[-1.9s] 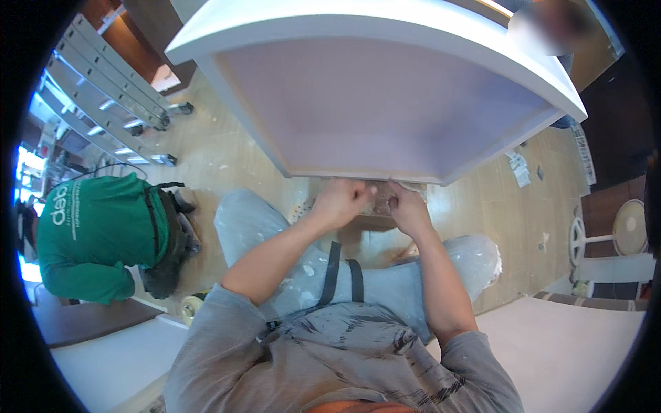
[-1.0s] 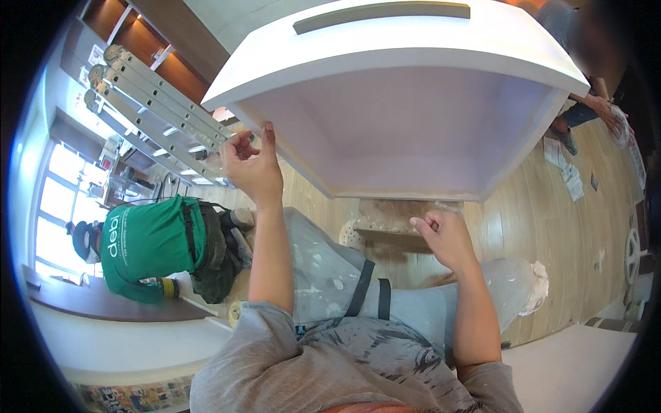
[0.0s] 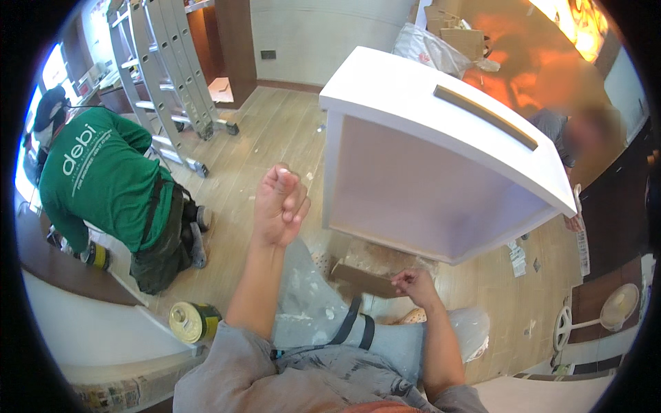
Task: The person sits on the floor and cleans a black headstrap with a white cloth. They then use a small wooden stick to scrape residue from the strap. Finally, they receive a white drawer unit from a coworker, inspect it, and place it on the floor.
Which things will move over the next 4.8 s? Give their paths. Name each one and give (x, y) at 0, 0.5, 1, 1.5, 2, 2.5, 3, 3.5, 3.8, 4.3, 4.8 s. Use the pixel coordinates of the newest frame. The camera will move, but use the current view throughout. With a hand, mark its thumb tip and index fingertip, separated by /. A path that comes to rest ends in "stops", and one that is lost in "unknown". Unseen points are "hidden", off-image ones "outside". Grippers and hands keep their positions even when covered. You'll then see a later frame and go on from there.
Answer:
white cloth rag: (482, 342) (482, 342) (482, 342) (482, 342) (482, 342) (465, 336) (504, 294) (319, 260) (320, 270) (403, 254) (398, 264)
small metal scraper blade: hidden hidden hidden hidden hidden hidden (504, 351) (468, 345) (469, 345) (487, 285) (433, 263)
left hand: (273, 169)/(284, 187) (371, 135)/(356, 80) (519, 226)/(536, 193) (482, 177)/(468, 127) (357, 201)/(329, 216) (267, 220)/(258, 210) (372, 253)/(374, 256) (331, 245)/(336, 249) (321, 238)/(329, 242) (380, 264)/(397, 248) (383, 271)/(398, 251)
right hand: (396, 282)/(393, 281) (386, 276)/(396, 279) (390, 274)/(401, 278) (407, 277)/(404, 274) (495, 289)/(491, 287) (468, 345)/(471, 352) (483, 310)/(493, 316) (471, 341)/(472, 345) (476, 347)/(473, 349) (488, 290)/(495, 281) (435, 263)/(428, 257)

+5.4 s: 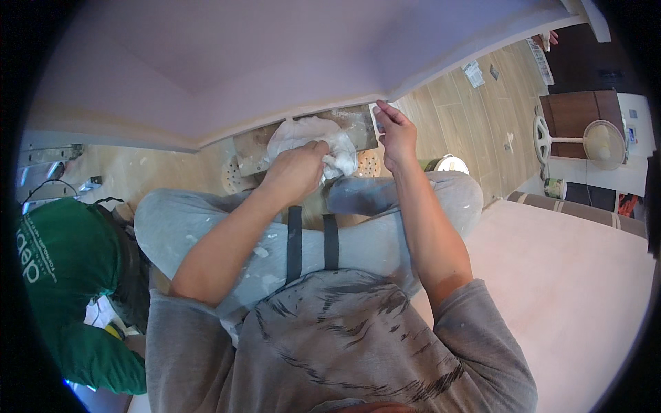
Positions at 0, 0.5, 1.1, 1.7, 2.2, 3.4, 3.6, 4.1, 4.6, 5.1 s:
white cloth rag: (315, 142) (318, 165) (318, 165) (315, 139) (318, 142) (317, 143) (304, 141) (292, 149) (277, 148) (284, 148)
small metal scraper blade: (377, 119) (335, 123) (327, 123) (380, 109) (380, 108) (363, 109) (330, 110) (318, 112) (306, 114) (321, 110)
left hand: (317, 166)/(321, 150) (316, 128)/(315, 122) (316, 125)/(317, 122) (326, 162)/(325, 150) (313, 159)/(316, 136) (314, 161)/(316, 142) (311, 164)/(310, 149) (297, 169)/(301, 154) (290, 168)/(294, 150) (291, 166)/(294, 149)
right hand: (374, 112)/(375, 102) (330, 129)/(337, 94) (326, 136)/(318, 114) (378, 100)/(373, 105) (374, 96)/(369, 102) (356, 96)/(348, 107) (332, 101)/(328, 112) (320, 102)/(315, 113) (304, 108)/(305, 116) (315, 104)/(312, 115)

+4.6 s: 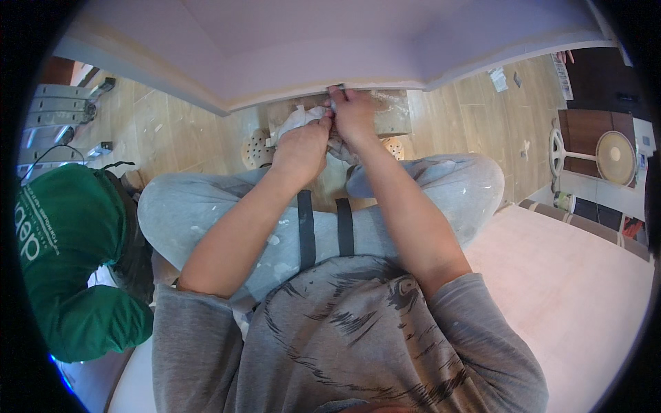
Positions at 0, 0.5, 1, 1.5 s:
white cloth rag: (305, 124) (312, 124) (343, 120) (350, 124)
small metal scraper blade: (336, 94) (352, 92) (436, 110) (413, 111)
left hand: (315, 146)/(321, 129) (316, 144)/(321, 128) (345, 129)/(345, 114) (330, 116)/(328, 99)
right hand: (335, 87)/(334, 96) (347, 84)/(342, 96) (429, 102)/(425, 94) (410, 120)/(423, 125)

